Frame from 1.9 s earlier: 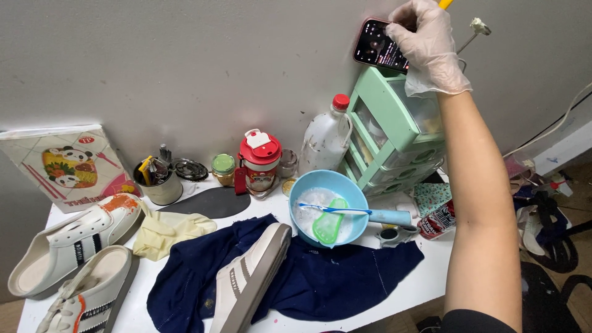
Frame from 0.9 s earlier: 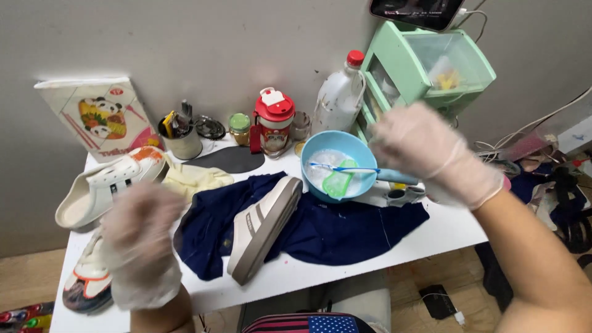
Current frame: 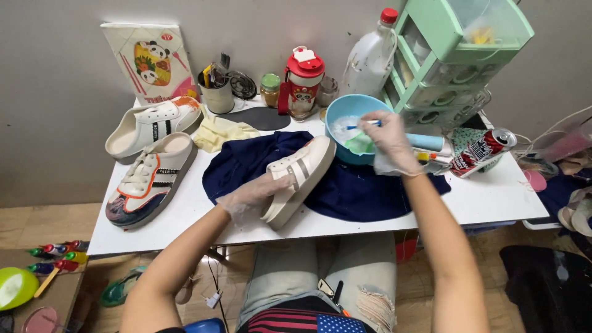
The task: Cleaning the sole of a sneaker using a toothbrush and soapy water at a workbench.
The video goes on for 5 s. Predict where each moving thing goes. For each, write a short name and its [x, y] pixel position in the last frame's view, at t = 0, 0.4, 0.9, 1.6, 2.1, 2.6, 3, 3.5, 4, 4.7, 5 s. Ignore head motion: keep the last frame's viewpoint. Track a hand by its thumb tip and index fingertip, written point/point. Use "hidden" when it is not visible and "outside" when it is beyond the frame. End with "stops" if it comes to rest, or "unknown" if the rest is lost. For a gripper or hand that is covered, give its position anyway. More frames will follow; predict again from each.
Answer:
white slip-on sneaker with grey stripes and orange toe: [299, 179] [291, 174] [284, 168] [286, 176] [280, 174] [281, 177] [283, 180] [284, 180] [283, 180] [286, 183] [287, 184]
blue and white toothbrush: [368, 125] [376, 129] [377, 143] [388, 151] [336, 173] [334, 192] [339, 188] [345, 184] [345, 177] [339, 184] [339, 188]
left hand: [297, 175]/[302, 175] [297, 171]/[293, 167] [294, 158]/[278, 165] [294, 154]/[281, 162] [262, 139]/[258, 165] [263, 143]/[271, 158] [273, 154]/[282, 163] [272, 158]/[292, 156] [279, 172]/[298, 160] [287, 184]/[305, 166] [286, 184]/[302, 169]
right hand: [360, 122]/[361, 114] [369, 135]/[374, 129] [367, 142]/[373, 136] [382, 161]/[390, 158] [348, 188]/[352, 179] [344, 196]/[346, 187] [349, 197]/[350, 191] [349, 194]/[351, 194] [351, 186]/[353, 180] [348, 196]/[350, 190] [347, 202]/[351, 190]

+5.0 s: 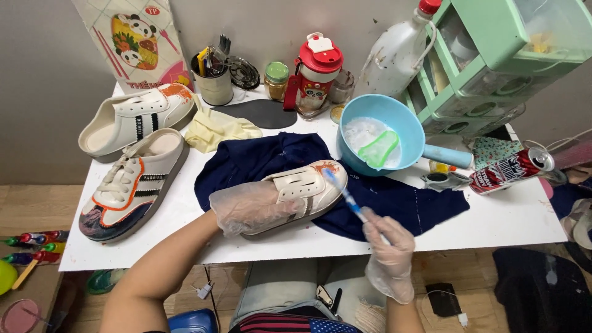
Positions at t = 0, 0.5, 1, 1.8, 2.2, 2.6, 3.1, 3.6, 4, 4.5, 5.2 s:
white slip-on sneaker with grey stripes and orange toe: [293, 195] [290, 190] [290, 190] [287, 190] [286, 187] [285, 187] [288, 187] [292, 180] [298, 172] [294, 174] [294, 179]
blue and white toothbrush: [352, 203] [354, 210] [361, 199] [348, 195] [301, 223] [325, 210] [383, 133] [378, 155] [385, 174] [333, 186] [308, 211]
left hand: [298, 209]/[314, 185] [287, 185]/[301, 172] [285, 179]/[292, 167] [281, 172]/[291, 174] [269, 153]/[273, 169] [267, 151]/[276, 170] [286, 161]/[274, 175] [291, 151]/[288, 171] [301, 147]/[294, 168] [284, 147]/[289, 159] [269, 150]/[295, 152]
right hand: [363, 225]/[369, 212] [367, 228]/[371, 233] [365, 222]/[367, 230] [356, 217]/[360, 213] [326, 242]/[327, 248] [344, 230]/[346, 236] [384, 136]/[386, 132] [386, 163]/[391, 157] [391, 189]/[396, 182] [343, 211]/[346, 204] [338, 232]/[335, 230]

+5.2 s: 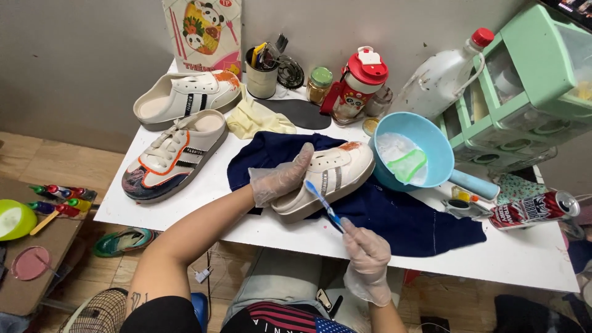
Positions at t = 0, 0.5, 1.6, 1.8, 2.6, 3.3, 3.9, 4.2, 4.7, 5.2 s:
blue and white toothbrush: [330, 212] [338, 205] [318, 222] [331, 216] [436, 177] [425, 146] [420, 148] [417, 150] stops
left hand: [309, 147]/[328, 155] [303, 148]/[332, 162] [306, 144]/[305, 159] [307, 144]/[300, 159] [312, 155]/[307, 163] [319, 156]/[309, 160] [336, 147]/[329, 168] [351, 148]/[340, 171] [345, 148]/[337, 173] [341, 147]/[330, 173]
right hand: [356, 237]/[354, 235] [357, 224]/[359, 219] [343, 243]/[342, 233] [350, 242]/[347, 233] [442, 191]/[445, 175] [438, 137]/[440, 140] [418, 145]/[421, 143] [416, 143]/[418, 140] [419, 144]/[421, 144] [412, 145]/[418, 147]

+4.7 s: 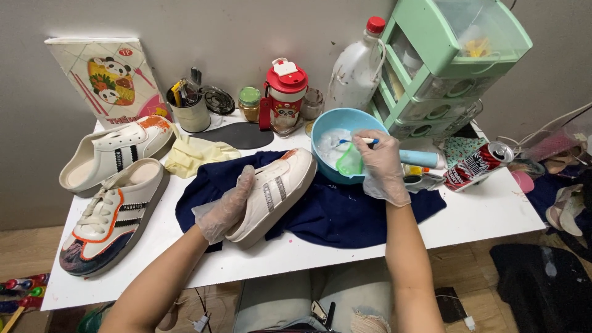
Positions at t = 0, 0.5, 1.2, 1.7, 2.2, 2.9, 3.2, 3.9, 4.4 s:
left hand: [270, 165]/[280, 187] [269, 164]/[277, 189] [260, 170]/[265, 192] [269, 164]/[273, 191] [280, 163]/[278, 186] [271, 167]/[274, 190] [260, 174]/[258, 190] [264, 170]/[268, 191] [259, 173]/[263, 189]

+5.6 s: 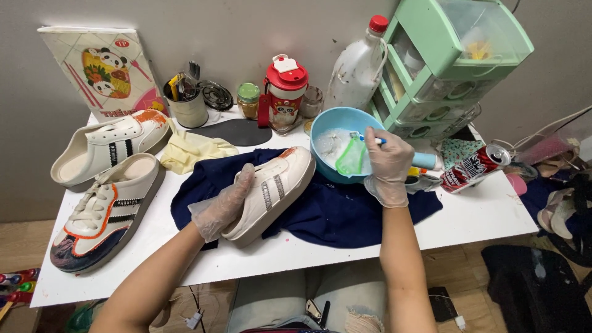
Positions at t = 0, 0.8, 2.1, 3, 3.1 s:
blue and white toothbrush: [366, 139] [388, 148] [357, 131] [307, 208] [321, 195]
left hand: [261, 172]/[260, 186] [260, 164]/[265, 186] [263, 168]/[267, 188] [251, 165]/[256, 183] [253, 164]/[258, 182]
right hand: [373, 127]/[372, 135] [421, 130]/[423, 147] [355, 114]/[359, 124] [329, 211]/[331, 213] [332, 211]/[334, 213]

